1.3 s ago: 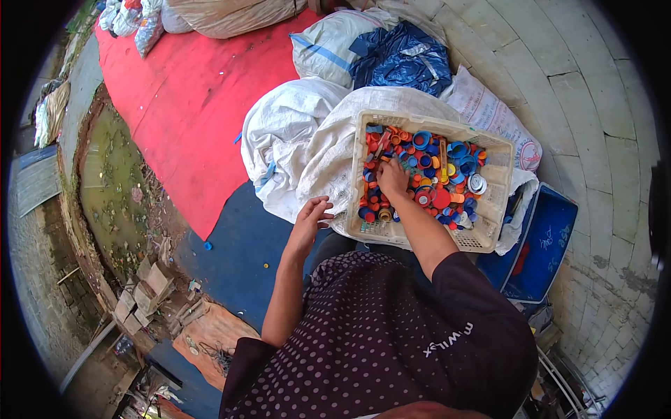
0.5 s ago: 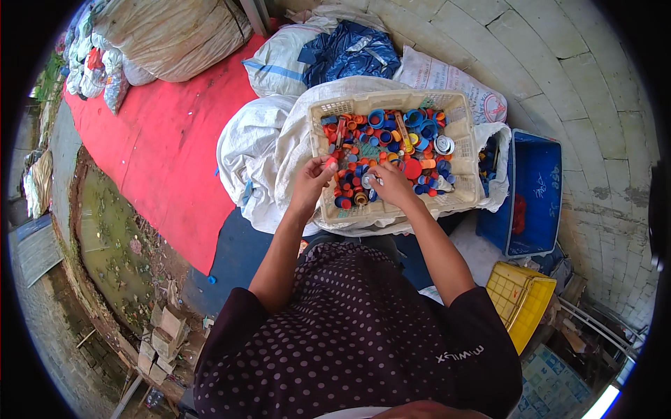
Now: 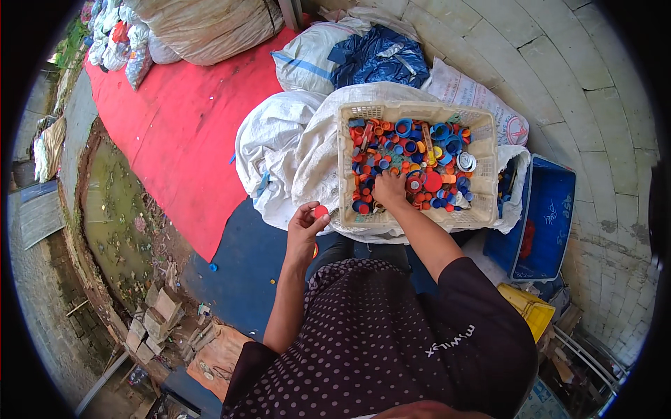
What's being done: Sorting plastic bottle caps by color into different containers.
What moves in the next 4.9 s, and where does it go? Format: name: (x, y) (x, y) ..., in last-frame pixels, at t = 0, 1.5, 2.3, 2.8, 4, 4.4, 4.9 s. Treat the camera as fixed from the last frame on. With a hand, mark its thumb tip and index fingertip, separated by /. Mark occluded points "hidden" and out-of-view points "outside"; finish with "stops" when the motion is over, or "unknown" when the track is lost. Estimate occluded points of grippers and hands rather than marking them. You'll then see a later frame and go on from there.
bunch of red bottle caps: (320, 213) (358, 202) (329, 201) (328, 205) (341, 208) (413, 217) (447, 308)
left hand: (328, 215)/(319, 203) (356, 202)/(358, 194) (329, 200)/(329, 193) (327, 205)/(327, 198) (346, 213)/(343, 202) (411, 224)/(413, 209) (444, 309)/(452, 297)
right hand: (376, 191)/(383, 182) (365, 203)/(360, 198) (408, 153)/(408, 143) (403, 157)/(410, 147) (401, 165)/(407, 157) (416, 230)/(420, 214) (445, 318)/(458, 309)

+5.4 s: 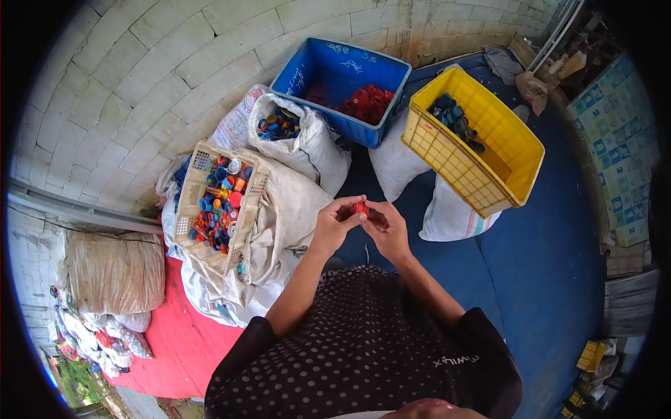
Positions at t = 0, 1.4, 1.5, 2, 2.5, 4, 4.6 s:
bunch of red bottle caps: (361, 209) (361, 92) (366, 86) hidden hidden hidden hidden
left hand: (362, 214)/(360, 199) (362, 94)/(359, 94) (367, 87)/(364, 87) (372, 85)/(366, 86) (336, 134)/(336, 137) (255, 253)/(258, 251) (210, 259)/(212, 259)
right hand: (363, 220)/(366, 203) (362, 95)/(365, 92) (366, 88)/(369, 85) (384, 86)/(389, 85) (350, 123)/(347, 122) (242, 213)/(239, 212) (226, 193)/(225, 190)

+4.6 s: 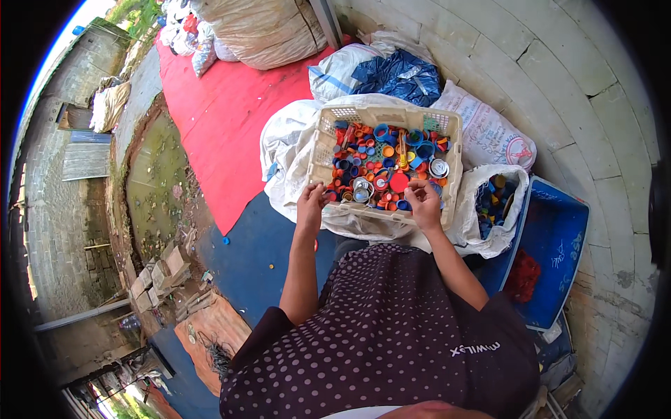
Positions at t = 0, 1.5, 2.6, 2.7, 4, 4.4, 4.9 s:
bunch of red bottle caps: hidden hidden hidden (368, 179) (352, 188) (358, 187) (370, 228)
left hand: (320, 186)/(322, 183) (370, 169)/(369, 166) (353, 186)/(353, 178) (347, 171)/(347, 165) (350, 185)/(353, 185) (353, 178)/(352, 178) (356, 139)/(356, 140)
right hand: (406, 190)/(409, 186) (401, 232)/(406, 231) (361, 186)/(362, 179) (367, 183)/(369, 177) (357, 183)/(353, 182) (362, 183)/(361, 179) (377, 226)/(378, 222)

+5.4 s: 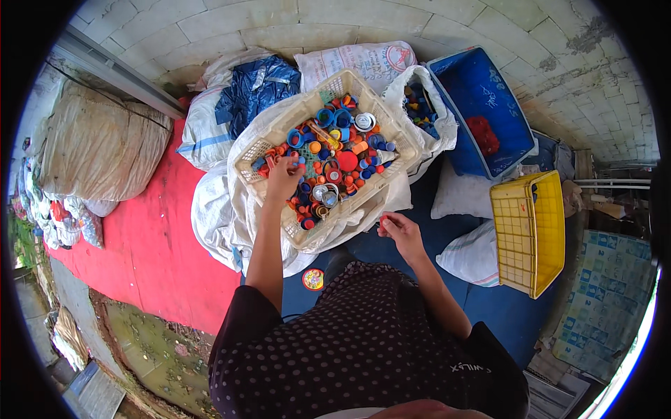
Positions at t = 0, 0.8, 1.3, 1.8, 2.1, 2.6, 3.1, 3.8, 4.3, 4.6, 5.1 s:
bunch of red bottle caps: (384, 225) (480, 262) (507, 269) (514, 220) (512, 181) (519, 151) (512, 136) hidden hidden hidden hidden
left hand: (299, 169)/(296, 161) (476, 265)/(482, 254) (504, 275)/(512, 264) (512, 228)/(518, 215) (511, 189)/(516, 173) (518, 159)/(519, 148) (512, 141)/(514, 134) (499, 157)/(491, 147) (453, 155)/(447, 153) (440, 181)/(432, 180) (406, 239)/(399, 236)
right hand: (386, 221)/(382, 216) (489, 264)/(484, 251) (509, 274)/(509, 261) (516, 227)/(514, 214) (514, 187)/(512, 177) (523, 156)/(518, 149) (516, 139)/(511, 140) (508, 152)/(503, 149) (482, 142)/(477, 139) (468, 152)/(463, 149) (434, 196)/(429, 194)

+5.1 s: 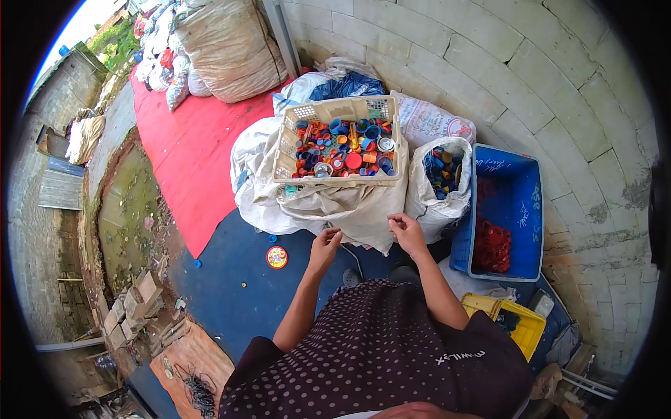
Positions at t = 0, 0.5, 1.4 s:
left hand: (341, 234)/(341, 231) (309, 231)/(310, 227) (280, 175)/(283, 177)
right hand: (390, 222)/(389, 220) (353, 211)/(352, 209) (325, 164)/(327, 161)

